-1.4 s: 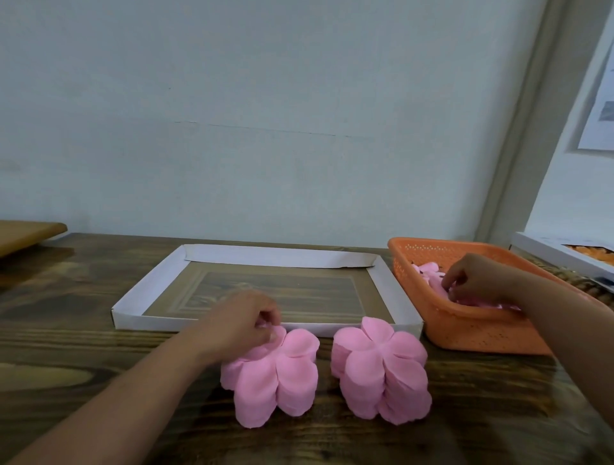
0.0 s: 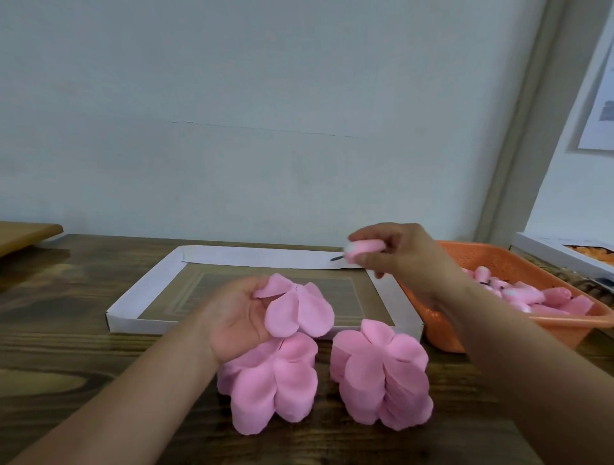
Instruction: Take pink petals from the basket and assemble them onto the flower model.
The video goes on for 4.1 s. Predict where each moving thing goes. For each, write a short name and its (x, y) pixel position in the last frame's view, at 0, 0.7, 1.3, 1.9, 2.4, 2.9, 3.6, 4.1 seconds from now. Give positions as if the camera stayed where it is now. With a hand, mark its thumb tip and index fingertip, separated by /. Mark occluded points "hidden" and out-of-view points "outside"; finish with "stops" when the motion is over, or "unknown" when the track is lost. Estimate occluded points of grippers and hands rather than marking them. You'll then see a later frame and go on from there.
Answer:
pink rolled flower bud with stem: (365, 250) (318, 274) (312, 289) (311, 292) (310, 298) (319, 291) (312, 304) (315, 299)
pink five-petal sheet: (296, 304) (295, 305) (295, 306) (298, 309) (302, 324) (298, 302) (306, 323) (307, 323)
left hand: (277, 288)/(280, 295) (281, 287)/(299, 288) (274, 275)/(303, 283) (278, 289)/(304, 301) (295, 302)/(310, 295) (299, 303)/(310, 297) (299, 287)/(325, 283) (301, 289)/(323, 296)
right hand: (351, 259)/(348, 242) (318, 278)/(303, 263) (309, 295)/(301, 281) (300, 297)/(304, 270) (298, 308)/(300, 298) (310, 299)/(306, 290) (307, 306)/(298, 299) (311, 306)/(307, 264)

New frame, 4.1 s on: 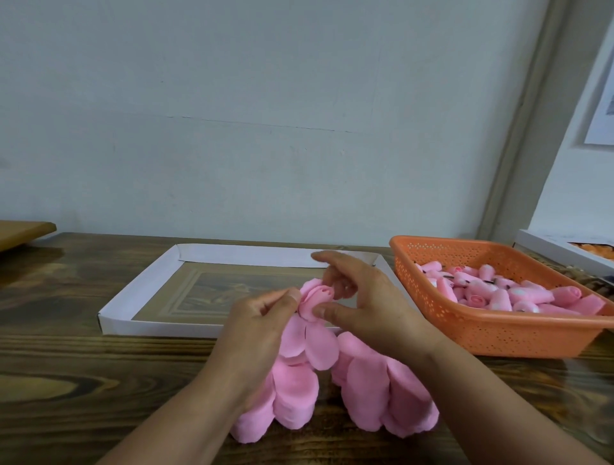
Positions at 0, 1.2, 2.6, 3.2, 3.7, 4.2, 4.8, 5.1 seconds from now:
pink rolled flower bud with stem: (317, 300) (310, 318) (308, 310) (306, 311) (310, 306) (313, 309) (312, 321) (312, 318)
left hand: (301, 290)/(325, 297) (290, 294)/(320, 310) (302, 309)/(318, 317) (298, 309)/(315, 313) (307, 305)/(309, 303) (309, 317)/(315, 298) (296, 302)/(322, 318) (291, 294)/(314, 308)
right hand: (311, 307)/(308, 263) (308, 317)/(290, 315) (314, 320)/(305, 304) (319, 312)/(299, 302) (307, 311)/(307, 303) (310, 308)/(302, 301) (309, 320)/(302, 322) (309, 313)/(304, 311)

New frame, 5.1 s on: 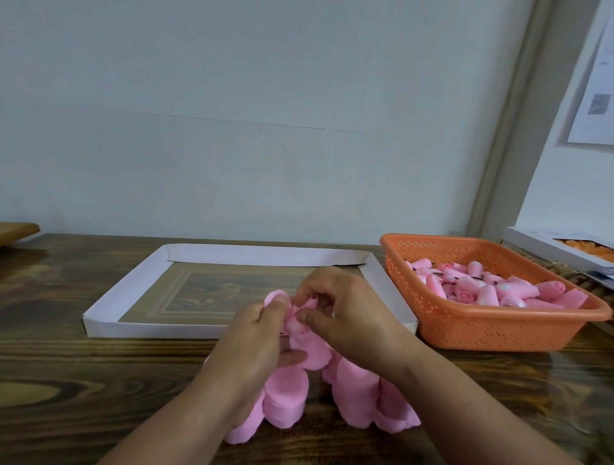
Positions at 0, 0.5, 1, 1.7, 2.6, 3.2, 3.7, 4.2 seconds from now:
pink rolled flower bud with stem: (301, 316) (296, 320) (302, 316) (309, 307) (307, 303) (313, 306) (307, 313) (311, 311)
pink five-petal sheet: (298, 332) (285, 331) (304, 339) (310, 332) (303, 327) (306, 310) (303, 317) (308, 314)
left hand: (281, 292)/(303, 307) (277, 303)/(291, 309) (277, 270)/(330, 301) (302, 312)/(316, 314) (298, 307)/(313, 313) (284, 308)/(298, 290) (300, 304)/(292, 294) (300, 312)/(330, 299)
right hand: (299, 311)/(293, 309) (294, 318)/(289, 317) (298, 320)/(288, 318) (301, 307)/(302, 293) (309, 298)/(312, 293) (313, 303)/(313, 303) (302, 306)/(308, 309) (308, 304)/(310, 304)

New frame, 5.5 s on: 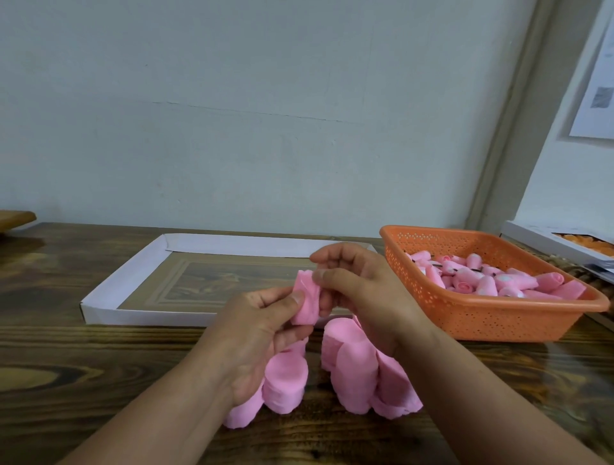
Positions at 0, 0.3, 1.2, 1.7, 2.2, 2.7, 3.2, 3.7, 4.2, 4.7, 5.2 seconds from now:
pink rolled flower bud with stem: (306, 295) (308, 293) (300, 288) (299, 291) (294, 289) (314, 300) (350, 276) (384, 277) (382, 277) (389, 263) (376, 265)
pink five-petal sheet: (306, 300) (306, 298) (298, 292) (297, 295) (293, 293) (313, 304) (349, 278) (383, 278) (381, 279) (388, 265) (375, 267)
pink five-petal sheet: (365, 347) (365, 347) (365, 347) (365, 347) (365, 347) (365, 347) (365, 347) (365, 347) (396, 346) (401, 323) (382, 305)
left hand: (305, 292)/(318, 287) (302, 292)/(317, 285) (296, 286)/(305, 281) (296, 284)/(306, 282) (297, 288)/(305, 285) (318, 293)/(324, 289) (314, 282)/(317, 271) (341, 321)/(345, 329) (346, 311)/(348, 320) (346, 294)/(342, 302) (340, 267)/(350, 277)
right hand: (309, 279)/(309, 263) (320, 295)/(308, 262) (308, 282)/(309, 270) (306, 283)/(308, 269) (289, 290)/(302, 249) (307, 284)/(311, 290) (350, 261)/(359, 269) (386, 261)/(396, 269) (385, 262)/(393, 270) (395, 248)/(400, 259) (383, 247)/(391, 259)

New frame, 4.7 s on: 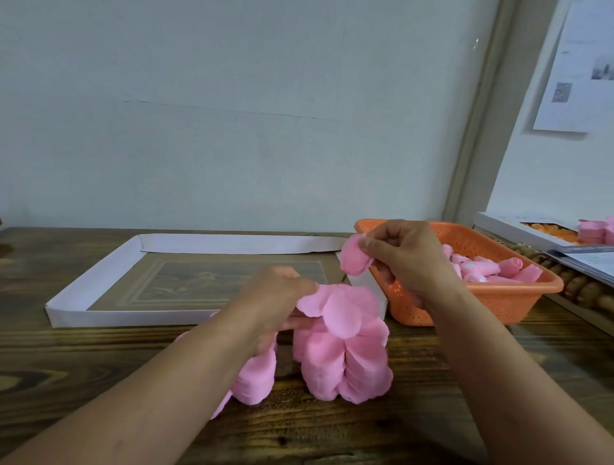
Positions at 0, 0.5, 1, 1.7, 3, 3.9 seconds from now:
pink rolled flower bud with stem: (356, 254) (342, 256) (332, 263) (330, 259) (299, 283) (302, 285)
pink five-petal sheet: (355, 256) (341, 257) (332, 265) (329, 261) (298, 285) (302, 287)
pink five-petal sheet: (341, 304) (317, 285) (306, 282) (315, 288) (291, 306) (294, 314)
left hand: (315, 286)/(310, 293) (304, 259)/(317, 268) (293, 276)/(296, 258) (298, 282)/(295, 239) (288, 277)/(293, 284) (301, 279)/(306, 288)
right hand: (362, 240)/(365, 250) (349, 239)/(354, 249) (337, 247)/(345, 256) (335, 244)/(340, 253) (307, 270)/(313, 284) (309, 277)/(308, 279)

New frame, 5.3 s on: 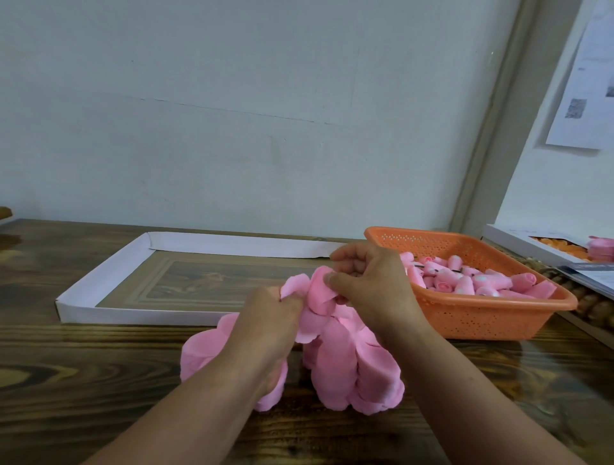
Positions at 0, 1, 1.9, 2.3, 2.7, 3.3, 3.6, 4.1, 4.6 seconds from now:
pink rolled flower bud with stem: (322, 290) (318, 302) (318, 304) (318, 304) (319, 304) (336, 276) (319, 288) (324, 285) (326, 281)
pink five-petal sheet: (321, 291) (318, 305) (317, 306) (317, 306) (318, 306) (335, 278) (318, 290) (323, 287) (325, 283)
pink five-petal sheet: (312, 310) (320, 331) (319, 333) (318, 332) (318, 333) (323, 298) (305, 299) (315, 301) (313, 294)
left hand: (298, 288)/(311, 291) (303, 275)/(322, 311) (318, 285)/(327, 318) (317, 286)/(322, 319) (318, 286)/(328, 319) (319, 304)/(330, 295) (295, 287)/(310, 292) (298, 279)/(314, 264) (300, 280)/(308, 270)
right hand: (330, 276)/(329, 265) (315, 291)/(297, 280) (334, 306)/(314, 293) (337, 312)/(312, 293) (317, 302)/(312, 289) (346, 268)/(346, 263) (328, 277)/(326, 274) (336, 272)/(332, 270) (338, 270)/(332, 269)

